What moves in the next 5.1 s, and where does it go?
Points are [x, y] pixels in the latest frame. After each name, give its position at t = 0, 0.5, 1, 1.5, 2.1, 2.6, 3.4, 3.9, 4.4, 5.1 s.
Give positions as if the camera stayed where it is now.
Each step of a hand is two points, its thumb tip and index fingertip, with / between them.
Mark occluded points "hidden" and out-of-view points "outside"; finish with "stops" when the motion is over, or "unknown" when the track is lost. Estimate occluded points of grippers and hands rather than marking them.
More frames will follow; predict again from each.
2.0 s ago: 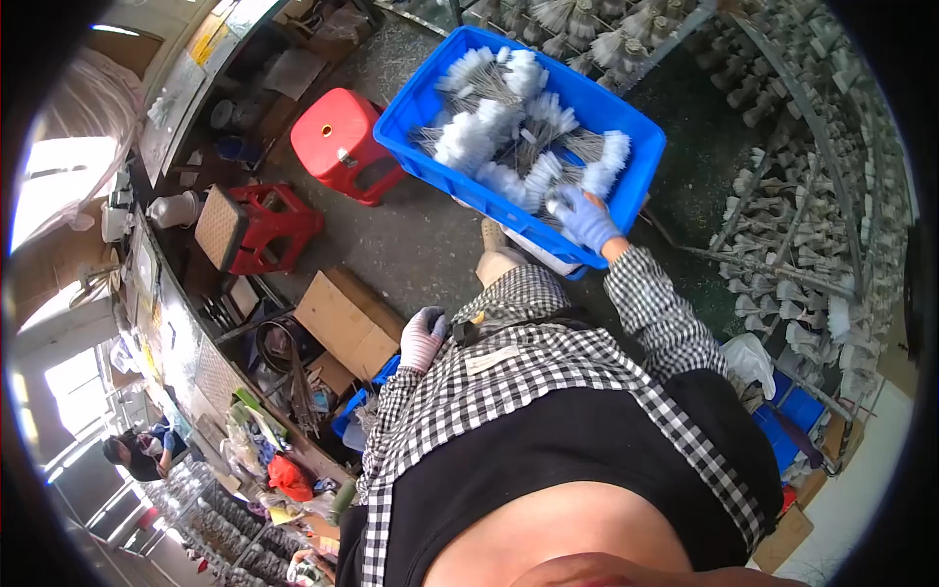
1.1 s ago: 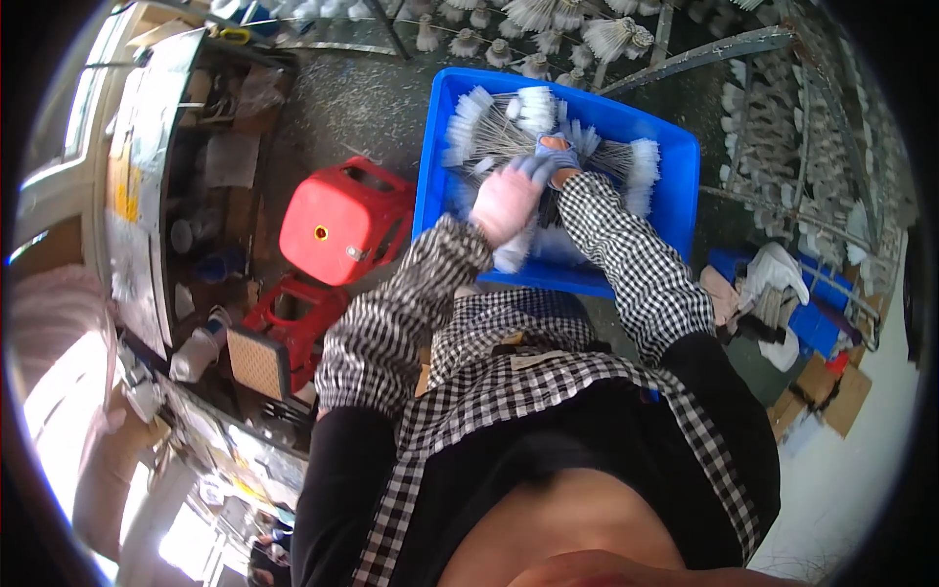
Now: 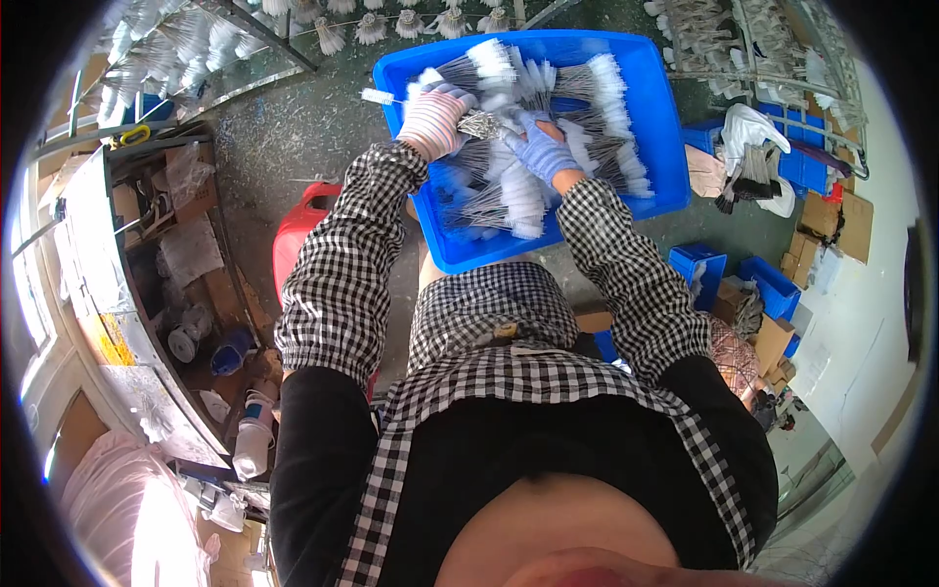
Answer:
bunch of white wire-handled brushes: [481, 125] [483, 96] [468, 188] [500, 207] [529, 188] [527, 174] [542, 150] [543, 142] [557, 96] [333, 182]
left hand: [459, 134]/[476, 100] [487, 116]/[486, 81] [470, 151]/[461, 140] [472, 200]/[450, 207] [489, 199]/[465, 224] [494, 179]/[472, 188] [532, 168]/[488, 173] [535, 166]/[490, 156] [544, 124]/[487, 100] [323, 223]/[226, 210]
right hand: [505, 136]/[515, 103] [508, 103]/[503, 83] [482, 137]/[455, 129] [425, 111]/[419, 77] [455, 107]/[441, 79] [438, 160]/[423, 130] [497, 142]/[431, 136] [507, 158]/[441, 158] [519, 107]/[443, 60] [288, 226]/[165, 186]

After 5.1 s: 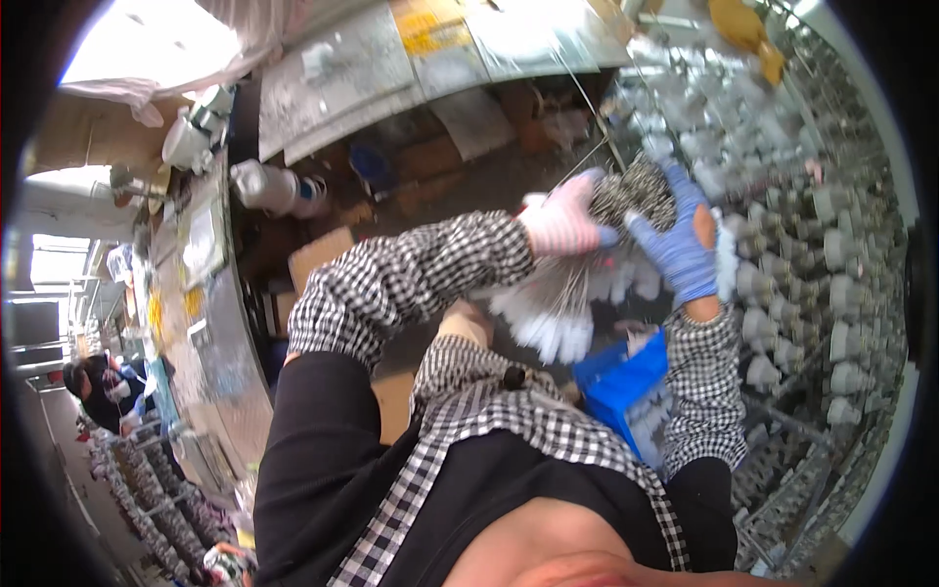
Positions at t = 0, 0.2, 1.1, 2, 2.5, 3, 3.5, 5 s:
bunch of white wire-handled brushes: [602, 242] [597, 246] [497, 171] [481, 134] [534, 165] [534, 165] hidden hidden
left hand: [611, 236]/[601, 177] [578, 219]/[574, 161] [477, 140]/[509, 104] [463, 143]/[478, 95] [475, 135]/[492, 90] [508, 49]/[518, 35] [703, 386]/[708, 379] [742, 490]/[741, 490]
right hand: [636, 216]/[656, 159] [617, 208]/[642, 153] [522, 152]/[534, 145] [525, 132]/[544, 140] [578, 182]/[596, 179] [659, 421]/[652, 416] [670, 497]/[665, 489] [723, 577]/[719, 570]

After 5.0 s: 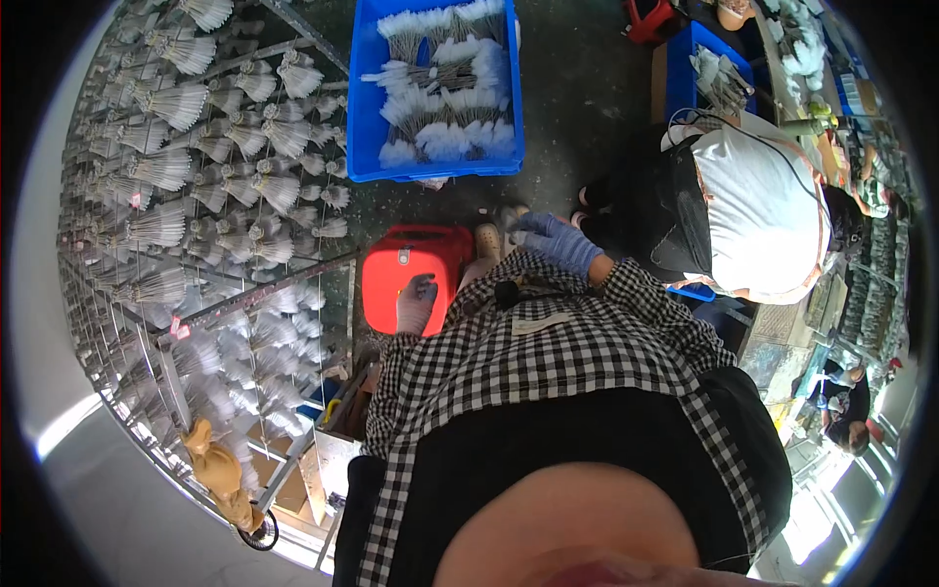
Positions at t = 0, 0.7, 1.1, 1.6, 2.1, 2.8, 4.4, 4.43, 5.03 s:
bunch of white wire-handled brushes: [437, 76] [437, 76] [417, 77] [419, 85] [427, 86] [434, 81] [430, 84] [427, 86] [404, 108]
left hand: [435, 286]/[432, 276] [414, 126]/[409, 125] [421, 103]/[405, 93] [382, 105]/[379, 103] [419, 118]/[412, 96] [421, 116]/[419, 104] [440, 114]/[428, 109] [436, 115]/[425, 111] [417, 139]/[416, 136]
right hand: [518, 237]/[511, 231] [432, 113]/[438, 105] [444, 77]/[446, 74] [446, 106]/[445, 97] [453, 111]/[458, 103] [465, 99]/[470, 96] [481, 84]/[485, 76] [474, 93]/[477, 87] [443, 98]/[444, 92]

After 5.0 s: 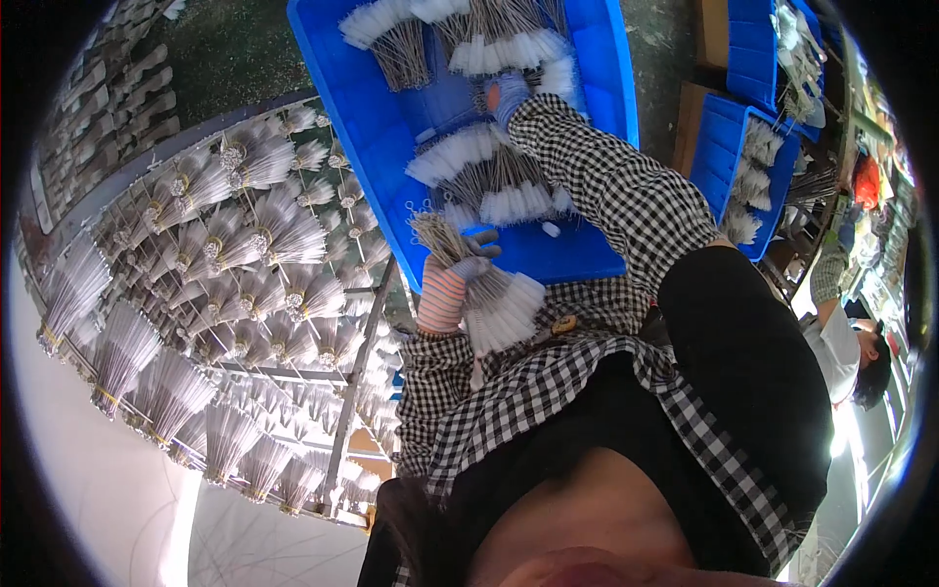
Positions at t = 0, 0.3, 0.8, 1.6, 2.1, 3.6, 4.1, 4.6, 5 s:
bunch of white wire-handled brushes: [477, 279] [483, 288] [441, 276] [719, 349] [758, 354] [703, 438] [688, 426] [665, 434] [653, 377]
left hand: [487, 262]/[481, 247] [493, 272]/[486, 254] [453, 241]/[444, 223] [611, 318]/[619, 259] [728, 316]/[737, 286] [714, 432]/[720, 425] [729, 437]/[733, 436] [727, 419]/[724, 415] [687, 413]/[681, 404]
right hand: [470, 95]/[467, 81] [483, 97]/[477, 80] [509, 112]/[497, 82] [686, 245]/[716, 183] [753, 321]/[758, 273] [700, 442]/[698, 433] [682, 439]/[687, 430] [645, 443]/[644, 436] [639, 387]/[622, 378]

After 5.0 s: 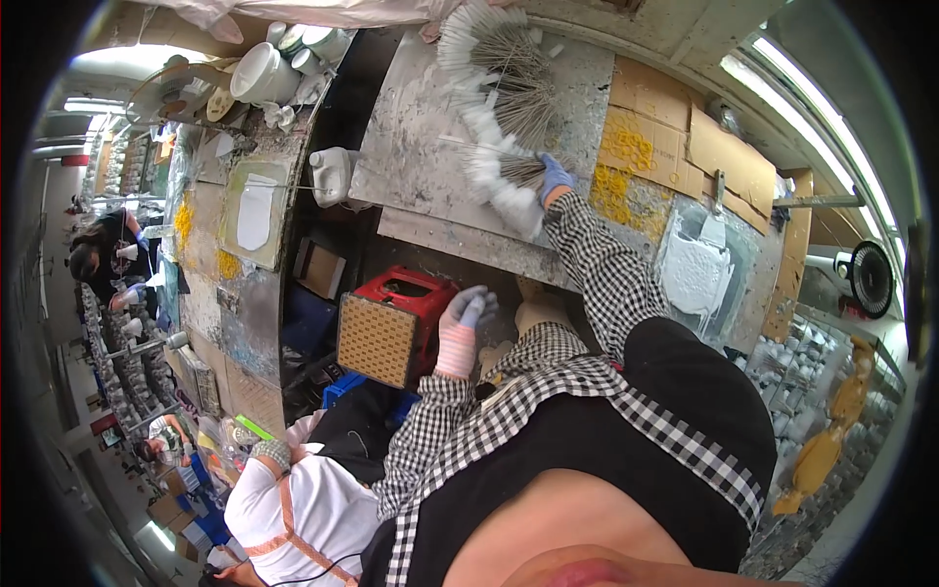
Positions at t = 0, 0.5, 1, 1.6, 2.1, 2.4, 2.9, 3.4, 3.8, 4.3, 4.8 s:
bunch of white wire-handled brushes: [509, 179] [455, 155] [482, 178] [498, 191] stops
left hand: [480, 297]/[485, 286] [478, 309]/[480, 301] [503, 301]/[506, 294] [536, 319]/[540, 316] [562, 313]/[564, 309] [567, 311]/[569, 306] [494, 321]/[497, 317] [444, 358]/[446, 356] [414, 398]/[417, 397] [338, 423]/[340, 421] [262, 376]/[258, 371]
right hand: [538, 156]/[556, 158] [479, 129]/[506, 150] [517, 169]/[513, 163] [602, 430]/[601, 425] [585, 447]/[583, 450] [592, 437]/[589, 440] [587, 381]/[590, 378] [571, 299]/[572, 295] [468, 291]/[470, 286] [385, 334]/[394, 325] [392, 345]/[398, 341]

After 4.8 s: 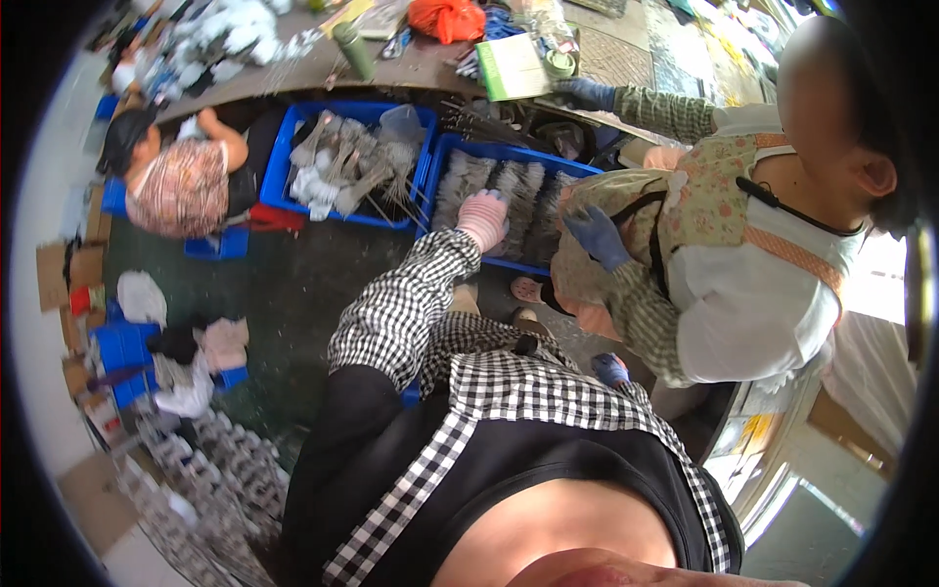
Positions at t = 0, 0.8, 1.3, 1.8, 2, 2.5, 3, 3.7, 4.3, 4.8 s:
bundle of long metal rods: [481, 125] [471, 127] [492, 105] [464, 71] [465, 84] [464, 205] [567, 328] [565, 130] [599, 326] [628, 586]
left hand: [515, 217]/[513, 203] [496, 133]/[497, 130] [463, 96]/[456, 92] [445, 59]/[436, 55] [399, 48]/[388, 47] [396, 99]/[418, 103] [492, 161]/[504, 170] [536, 41]/[541, 65] [602, 124]/[587, 157] [650, 162]/[644, 182]
right hand: [591, 366]/[591, 366] [460, 425]/[463, 425] [462, 358]/[460, 360] [505, 215]/[506, 213] [487, 131]/[451, 139] [498, 212]/[495, 209] [613, 361]/[610, 358] [639, 200]/[625, 176] [649, 164]/[676, 186] [637, 571]/[632, 577]

